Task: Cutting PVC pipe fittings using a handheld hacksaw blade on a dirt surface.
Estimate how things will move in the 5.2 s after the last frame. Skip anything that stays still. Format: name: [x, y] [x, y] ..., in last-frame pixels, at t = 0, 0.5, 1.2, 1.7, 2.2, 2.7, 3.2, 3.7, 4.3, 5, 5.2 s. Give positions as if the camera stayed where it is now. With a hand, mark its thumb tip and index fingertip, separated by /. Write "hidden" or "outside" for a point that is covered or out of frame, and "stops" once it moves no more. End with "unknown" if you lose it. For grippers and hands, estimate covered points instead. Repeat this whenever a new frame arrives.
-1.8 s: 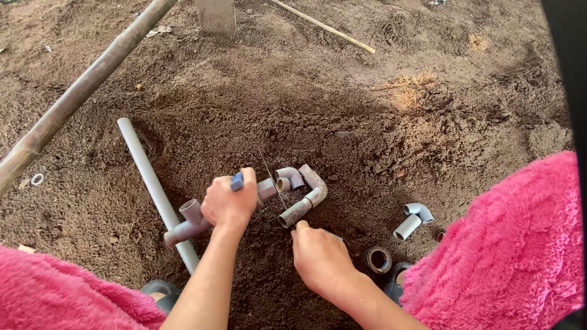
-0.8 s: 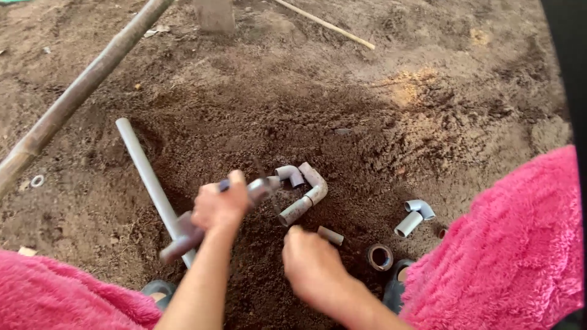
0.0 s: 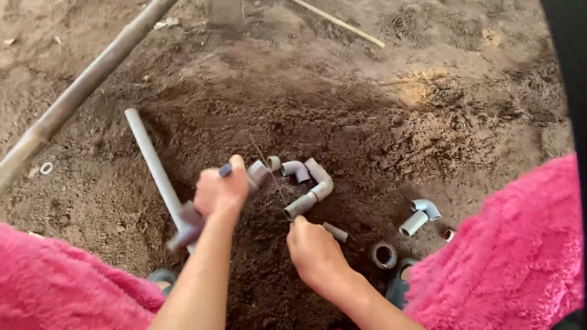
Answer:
gray PVC pipe assembly with blue valve handle: [220, 197] [208, 204] [234, 208] [216, 207] [224, 208] [234, 205] [222, 196] [203, 198] [237, 206] [208, 216] [238, 217]
hacksaw blade: [276, 185] [271, 199] [289, 188] [279, 204] [283, 200] [291, 196] [272, 186] [263, 199] [282, 184] [263, 204] [281, 187]
left hand: [232, 161]/[236, 189] [235, 167]/[219, 192] [255, 172]/[254, 200] [243, 174]/[236, 200] [247, 171]/[237, 196] [260, 175]/[247, 197] [231, 155]/[238, 178] [205, 159]/[217, 182] [247, 171]/[240, 195] [223, 172]/[222, 199] [252, 176]/[252, 203]
right hand: [292, 235]/[298, 249] [290, 241]/[296, 259] [298, 230]/[298, 251] [295, 238]/[297, 263] [293, 235]/[294, 259] [297, 229]/[298, 251] [290, 227]/[302, 225] [301, 255]/[292, 225] [305, 235]/[304, 210] [299, 252]/[297, 225] [307, 235]/[305, 215]

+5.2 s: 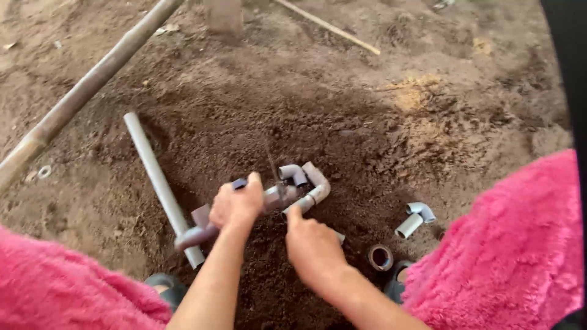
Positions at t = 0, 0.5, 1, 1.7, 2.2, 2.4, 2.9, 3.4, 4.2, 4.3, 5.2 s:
gray PVC pipe assembly with blue valve handle: [235, 213] [236, 208] [237, 215] [256, 238] [246, 232] [246, 233] [220, 228] [236, 234] [222, 227] [236, 228] [227, 223]
hacksaw blade: [279, 183] [280, 181] [281, 182] [300, 196] [294, 201] [295, 193] [281, 216] [291, 216] [282, 205] [292, 209] [281, 198]
left hand: [250, 172]/[249, 199] [250, 172]/[250, 201] [250, 176]/[250, 203] [275, 197]/[276, 223] [264, 194]/[267, 219] [264, 193]/[268, 223] [231, 182]/[240, 213] [259, 193]/[262, 225] [241, 184]/[242, 215] [252, 185]/[246, 216] [250, 185]/[251, 214]
right hand: [304, 231]/[302, 211] [301, 232]/[299, 213] [301, 235]/[296, 218] [318, 239]/[318, 232] [310, 255]/[311, 244] [313, 247]/[313, 232] [304, 264]/[305, 262] [314, 257]/[311, 255] [307, 252]/[305, 252] [303, 245]/[308, 252] [306, 248]/[305, 244]

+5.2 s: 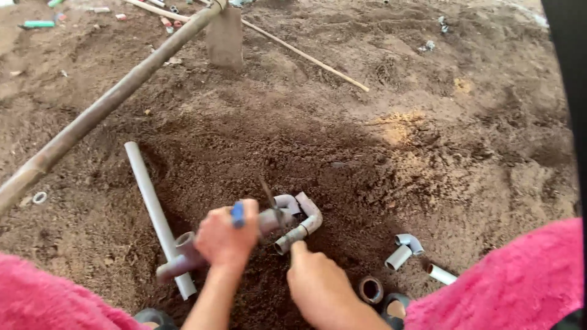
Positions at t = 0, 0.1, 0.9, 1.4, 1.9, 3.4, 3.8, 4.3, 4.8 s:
gray PVC pipe assembly with blue valve handle: [225, 239] [231, 245] [217, 239] [219, 231] [220, 240] [210, 245] [204, 242] [207, 238] [230, 238]
hacksaw blade: [279, 215] [278, 211] [275, 218] [273, 223] [272, 218] [270, 235] [265, 229] [275, 224] [281, 213]
left hand: [249, 202]/[249, 230] [248, 203]/[248, 231] [221, 194]/[226, 225] [231, 182]/[240, 214] [233, 196]/[246, 226] [220, 202]/[224, 228] [215, 197]/[227, 226] [226, 196]/[232, 225] [248, 198]/[247, 227]
right hand: [303, 263]/[302, 261] [299, 262]/[302, 257] [305, 276]/[305, 267] [307, 279]/[307, 271] [292, 262]/[296, 256] [306, 280]/[303, 268] [298, 278]/[296, 265] [301, 270]/[300, 269] [301, 253]/[301, 255]

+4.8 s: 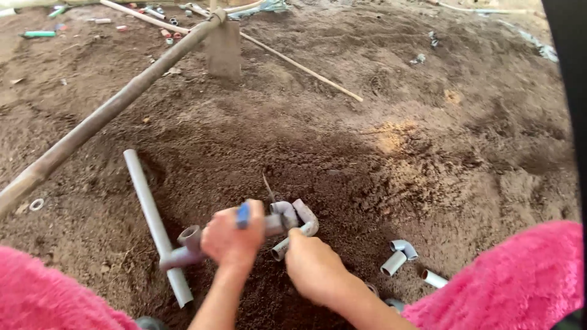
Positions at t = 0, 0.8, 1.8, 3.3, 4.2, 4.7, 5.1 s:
gray PVC pipe assembly with blue valve handle: [228, 238] [223, 232] [212, 240] [219, 250] [199, 249] [231, 242] [241, 238]
hacksaw blade: [280, 215] [270, 222] [263, 227] [267, 225] [260, 238] [308, 176] [311, 201]
left hand: [247, 199]/[245, 228] [218, 181]/[228, 201] [225, 205]/[228, 220] [231, 206]/[233, 225] [211, 205]/[215, 222] [245, 203]/[245, 214] [253, 199]/[257, 208]
right hand: [298, 254]/[298, 256] [298, 273]/[298, 259] [303, 291]/[296, 273] [299, 271]/[296, 258] [293, 278]/[289, 264] [308, 212]/[304, 220] [289, 203]/[295, 218]

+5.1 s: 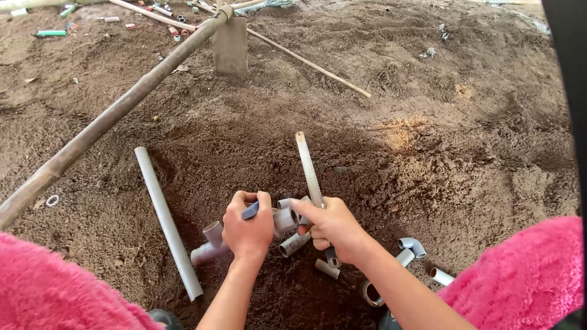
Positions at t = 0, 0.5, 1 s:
gray PVC pipe assembly with blue valve handle: [246, 233] [245, 226] [248, 219]
right hand: [294, 199]/[300, 214] [297, 194]/[304, 208] [301, 189]/[300, 205]

